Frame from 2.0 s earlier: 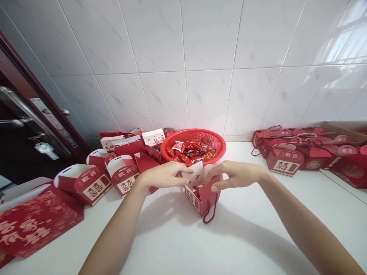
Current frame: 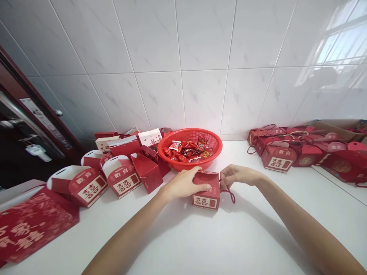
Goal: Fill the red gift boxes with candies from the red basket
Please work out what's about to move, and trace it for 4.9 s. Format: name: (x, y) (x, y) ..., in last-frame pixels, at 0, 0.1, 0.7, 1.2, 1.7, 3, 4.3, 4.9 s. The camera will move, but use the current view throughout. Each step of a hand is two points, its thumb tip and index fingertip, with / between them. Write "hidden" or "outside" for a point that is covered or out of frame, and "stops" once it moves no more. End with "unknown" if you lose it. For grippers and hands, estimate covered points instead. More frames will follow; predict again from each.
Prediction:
red gift box with cord handles: (206, 191) (206, 190) (215, 187) (217, 188) (208, 190) (213, 188) (225, 176) (226, 181)
left hand: (211, 186)/(202, 171) (209, 185)/(200, 171) (191, 158)/(192, 155) (200, 204)/(208, 197) (206, 177)/(204, 171) (211, 176)/(214, 171) (220, 184)/(221, 161) (221, 185)/(223, 157)
right hand: (221, 186)/(227, 186) (221, 180)/(226, 182) (228, 157)/(226, 158) (224, 167)/(221, 159) (225, 181)/(221, 172) (227, 164)/(225, 166) (223, 157)/(222, 152) (216, 172)/(213, 166)

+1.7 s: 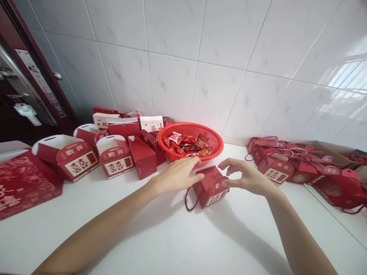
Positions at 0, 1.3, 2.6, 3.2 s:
red gift box with cord handles: (210, 187) (215, 186) (236, 175) (234, 182)
left hand: (203, 174)/(201, 168) (209, 174)/(211, 170) (218, 184)/(222, 161) (219, 185)/(224, 158)
right hand: (221, 182)/(219, 172) (226, 166)/(223, 167) (226, 157)/(223, 152) (214, 171)/(212, 164)

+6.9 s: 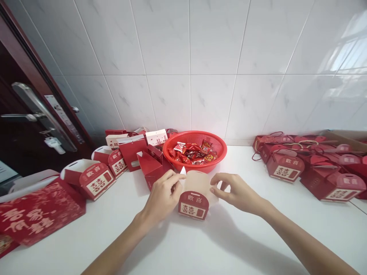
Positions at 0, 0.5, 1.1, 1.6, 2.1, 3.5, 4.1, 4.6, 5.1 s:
handful of red wrapped candies: hidden hidden hidden (206, 144) (207, 145) (207, 145) (209, 143) (208, 137) (218, 139)
left hand: (178, 181)/(187, 179) (189, 164)/(191, 161) (196, 169)/(200, 164) (203, 149)/(203, 147) (195, 166)/(197, 162) (204, 159)/(204, 161) (200, 137)/(204, 137) (203, 139)/(205, 136) (210, 161)/(213, 161)
right hand: (211, 188)/(212, 190) (210, 157)/(208, 155) (206, 140)/(205, 138) (205, 139)/(207, 137) (209, 140)/(209, 139) (208, 142)/(208, 140) (211, 138)/(210, 140) (207, 136)/(209, 139) (217, 135)/(219, 137)

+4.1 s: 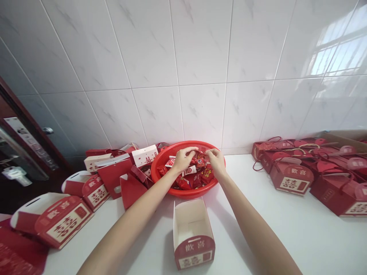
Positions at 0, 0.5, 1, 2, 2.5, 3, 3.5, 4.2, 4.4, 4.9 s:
handful of red wrapped candies: (204, 157) (203, 151) (214, 152) (214, 152) (210, 154) (210, 153) (211, 153) (202, 153) stops
left hand: (194, 151)/(199, 151) (197, 153)/(200, 150) (208, 178)/(211, 177) (207, 161)/(207, 158) (208, 147)/(201, 156) (205, 156)/(207, 156) (203, 163)/(205, 160) (181, 159)/(189, 155) (181, 179)/(178, 176) (189, 162)/(193, 160)
right hand: (206, 152)/(205, 153) (202, 150)/(204, 153) (213, 148)/(216, 150) (212, 150)/(214, 149) (210, 149)/(211, 149) unknown

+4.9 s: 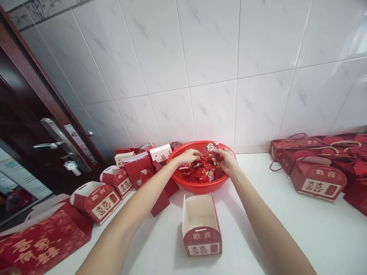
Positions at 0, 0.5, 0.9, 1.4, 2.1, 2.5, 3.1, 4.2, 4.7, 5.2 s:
handful of red wrapped candies: (213, 151) (216, 150) (216, 151) (216, 151) (216, 151) (216, 153) (218, 151) (204, 164) (204, 188) (198, 195)
left hand: (200, 159)/(204, 158) (200, 180)/(205, 170) (200, 182)/(204, 178) (199, 165)/(205, 161) (190, 154)/(195, 150) (203, 162)/(209, 160) (207, 162)/(211, 162) (191, 158)/(194, 150) (188, 173)/(193, 169) (189, 206)/(182, 205)
right hand: (211, 150)/(216, 150) (213, 147)/(216, 147) (213, 146)/(216, 148) (213, 146)/(216, 148) (213, 147)/(217, 148) (213, 147)/(218, 148) (216, 146)/(220, 148) (201, 168)/(206, 158) (207, 192)/(205, 184) (203, 198)/(196, 197)

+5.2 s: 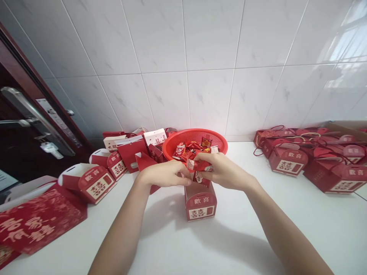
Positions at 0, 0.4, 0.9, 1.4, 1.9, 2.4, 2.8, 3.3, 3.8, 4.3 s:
red double-happiness gift box: (200, 199) (196, 187) (203, 189) (202, 186) (200, 187) (200, 190) (201, 192) (202, 192) (205, 196) (208, 193)
handful of red wrapped candies: (198, 170) (197, 164) (202, 179) (202, 185) (199, 183) hidden hidden hidden hidden hidden
left hand: (189, 180)/(182, 180) (184, 174)/(194, 171) (190, 178)/(195, 175) (188, 178)/(200, 169) (193, 175)/(195, 171) (201, 175)/(198, 181) (203, 173)/(205, 174) (198, 170)/(201, 173) (200, 175)/(200, 168) (205, 184)/(206, 179)
right hand: (203, 172)/(197, 171) (199, 158)/(199, 151) (197, 157)/(194, 163) (202, 171)/(198, 170) (213, 171)/(209, 170) (203, 181)/(206, 180) (205, 186)/(201, 184) (209, 196)/(202, 194) (215, 189)/(212, 179) (216, 184)/(216, 179)

